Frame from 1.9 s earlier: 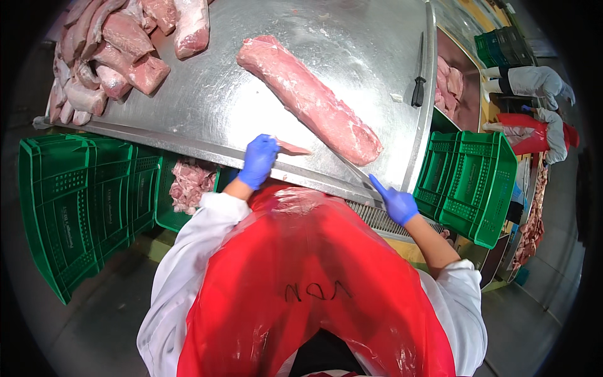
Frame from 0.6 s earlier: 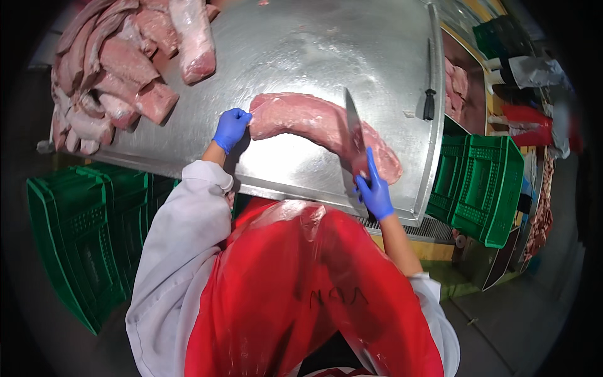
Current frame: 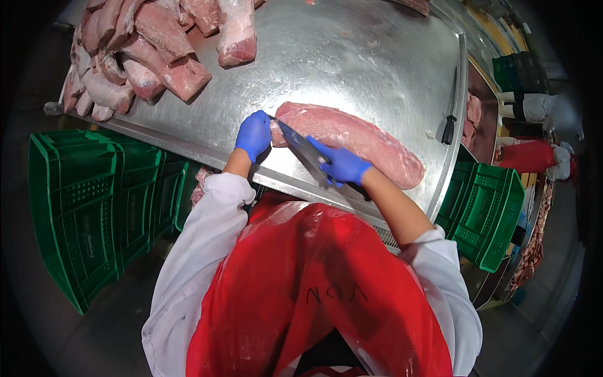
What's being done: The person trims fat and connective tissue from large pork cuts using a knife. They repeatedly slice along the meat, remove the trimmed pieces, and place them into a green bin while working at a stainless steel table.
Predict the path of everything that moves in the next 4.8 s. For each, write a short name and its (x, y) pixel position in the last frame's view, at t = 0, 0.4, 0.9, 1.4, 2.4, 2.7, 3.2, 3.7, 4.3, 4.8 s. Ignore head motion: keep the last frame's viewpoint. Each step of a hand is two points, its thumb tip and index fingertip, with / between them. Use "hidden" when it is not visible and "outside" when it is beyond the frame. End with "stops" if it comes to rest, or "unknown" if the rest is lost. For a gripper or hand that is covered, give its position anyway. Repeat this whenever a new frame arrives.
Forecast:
large black-handled knife: (312, 158) (293, 152) (403, 185) (377, 179) (367, 155) (324, 125) (311, 150) (389, 180) (407, 235) (409, 240)
long pork loin: (349, 135) (353, 139) (364, 143) (351, 139) (352, 139) (355, 140) (354, 138) (354, 140) (365, 131) (382, 93)
tiny fat scrap: (273, 123) (219, 130) hidden hidden hidden hidden hidden hidden hidden hidden
left hand: (267, 119)/(264, 121) (219, 131)/(216, 128) (312, 125)/(316, 111) (300, 108)/(298, 106) (305, 111)/(304, 103) (301, 108)/(298, 107) (298, 99)/(295, 99) (222, 170)/(225, 150) (375, 147)/(372, 121) (382, 87)/(392, 84)
right hand: (320, 162)/(308, 136) (310, 168)/(302, 137) (391, 205)/(411, 186) (372, 192)/(390, 169) (366, 179)/(375, 148) (321, 137)/(333, 112) (313, 158)/(314, 131) (383, 190)/(399, 169) (392, 247)/(414, 237) (395, 250)/(413, 242)

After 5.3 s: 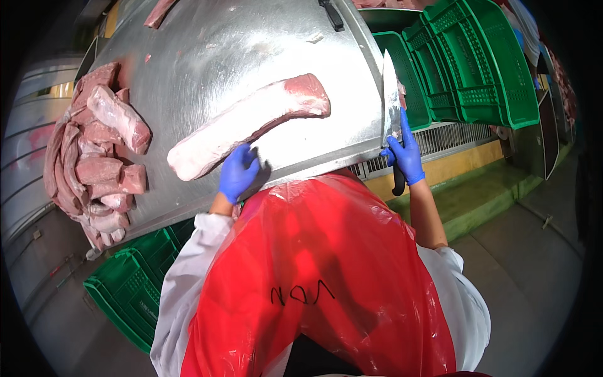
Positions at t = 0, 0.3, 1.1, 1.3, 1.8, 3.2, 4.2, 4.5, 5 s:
large black-handled knife: (392, 118) (388, 109) (344, 120) (317, 93) (302, 86) (287, 132) (256, 138) (242, 133) (259, 121)
long pork loin: (248, 117) (248, 119) (242, 118) (244, 114) (260, 114) (248, 114) (225, 124) (221, 128) (231, 124)
long strip of pork fat: hidden hidden hidden (289, 83) (287, 67) (250, 70) (228, 79) (221, 91) (215, 132)
left hand: (256, 158)/(252, 147) (312, 110)/(311, 101) (299, 89)/(296, 88) (296, 83)/(294, 83) (294, 68)/(292, 70) (230, 54)/(232, 56) (180, 48)/(179, 49) (163, 50)/(161, 52) (181, 158)/(172, 139)
right hand: (389, 140)/(402, 112) (387, 133)/(397, 104) (355, 137)/(346, 108) (326, 107)/(320, 81) (307, 105)/(306, 77) (291, 141)/(282, 111) (263, 151)/(258, 122) (245, 145)/(241, 116) (267, 142)/(264, 110)

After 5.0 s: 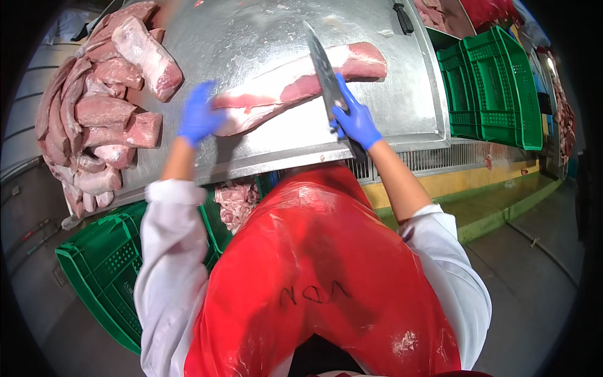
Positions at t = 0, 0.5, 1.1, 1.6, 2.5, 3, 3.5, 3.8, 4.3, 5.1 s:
large black-handled knife: (330, 87) (298, 123) (275, 127) (250, 135) (199, 167) (348, 88) (392, 85) (354, 46) (365, 60) (355, 87)
long pork loin: (297, 83) (294, 82) (287, 81) (281, 86) (286, 78) (286, 78) (286, 78) (288, 83) (295, 84) (303, 84)
long strip of pork fat: (247, 100) (267, 95) (256, 78) (234, 81) (355, 25) (441, 13) (453, 88) hidden hidden hidden
left hand: (217, 111)/(212, 87) (267, 86)/(272, 72) (242, 75)/(242, 66) (216, 74)/(218, 62) unknown
right hand: (333, 110)/(337, 78) (299, 134)/(298, 101) (276, 134)/(274, 101) (249, 140)/(251, 106) (209, 182)/(196, 152) (353, 108)/(354, 78) (389, 100)/(397, 72) (366, 61)/(357, 36) (370, 76)/(371, 52) (357, 101)/(362, 75)

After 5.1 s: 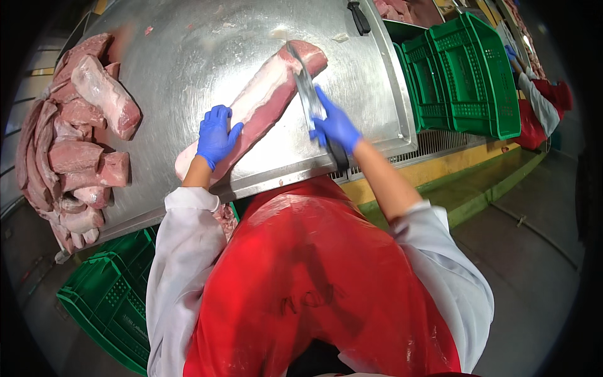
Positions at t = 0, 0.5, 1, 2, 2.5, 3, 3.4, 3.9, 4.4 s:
large black-handled knife: (310, 104) (335, 70) (300, 84) (295, 122) (311, 142) (278, 127) (271, 137) (257, 137) (228, 132)
long pork loin: (259, 104) (255, 102) (246, 107) (238, 114) (233, 116) (237, 109) (240, 107) (241, 105) (243, 97)
long strip of pork fat: hidden hidden (269, 62) (253, 76) (211, 98) (241, 99) (235, 102) (222, 105) (199, 108)
left hand: (241, 126)/(230, 114) (285, 61)/(270, 62) (270, 62)/(265, 68) (250, 49)/(249, 54) (188, 99)/(182, 99) (236, 86)/(236, 72) (233, 77)/(236, 63) (216, 76)/(219, 63) (178, 87)/(177, 72)
right hand: (312, 119)/(317, 89) (330, 84)/(343, 56) (306, 97)/(299, 70) (302, 131)/(291, 101) (329, 164)/(318, 132) (284, 138)/(273, 107) (274, 145)/(267, 114) (266, 147)/(254, 117) (236, 146)/(225, 117)

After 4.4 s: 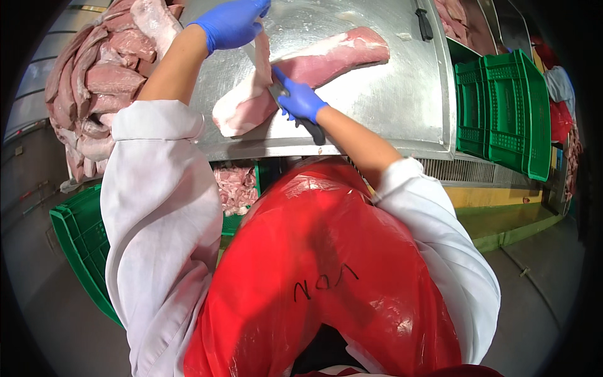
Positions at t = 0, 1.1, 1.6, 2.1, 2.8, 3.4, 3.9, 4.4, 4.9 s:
large black-handled knife: (279, 91) (235, 110) (237, 136) (244, 121) (389, 97) (256, 70) (242, 69) (244, 101) (219, 93)
long strip of pork fat: (262, 55) (155, 90) (176, 36) outside (496, 91) hidden hidden hidden hidden
left hand: (248, 29)/(250, 17) (111, 54)/(114, 43) unknown
right hand: (283, 106)/(279, 77) (236, 119)/(232, 92) (240, 142)/(230, 111) (267, 141)/(243, 106) (387, 114)/(388, 89) (272, 83)/(260, 58) (253, 82)/(244, 57) (251, 107)/(238, 88) (230, 100)/(218, 84)

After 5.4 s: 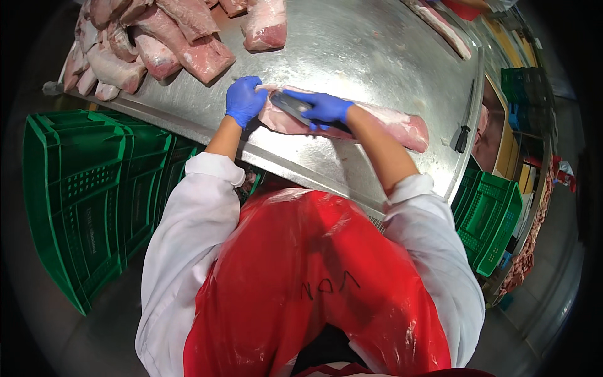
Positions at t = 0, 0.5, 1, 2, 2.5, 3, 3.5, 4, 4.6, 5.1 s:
large black-handled knife: (297, 108) (314, 116) (334, 145) (414, 136) (389, 171) (419, 140) (385, 129) (386, 115) (371, 153) (365, 129)
long pork loin: (343, 118) (336, 121) (342, 118) (359, 126) (359, 130) (372, 121) (362, 121) (366, 125) (366, 131) (364, 135)
short pork trimming: (265, 90) (257, 116) (232, 144) hidden hidden hidden hidden hidden hidden hidden
left hand: (263, 90)/(259, 88) (243, 101)/(241, 101) (209, 143)/(210, 142) (308, 123)/(301, 106) (312, 145)/(304, 129) (391, 97)/(377, 90) (380, 88)/(366, 87) (394, 86)/(378, 89) (395, 83)/(383, 87) (400, 85)/(390, 90)
right hand: (309, 117)/(289, 95) (331, 119)/(301, 109) (357, 153)/(331, 138) (411, 150)/(421, 132) (389, 179)/(400, 157) (414, 145)/(428, 132) (387, 136)/(390, 114) (386, 127)/(389, 107) (373, 155)/(378, 131) (362, 136)/(371, 111)

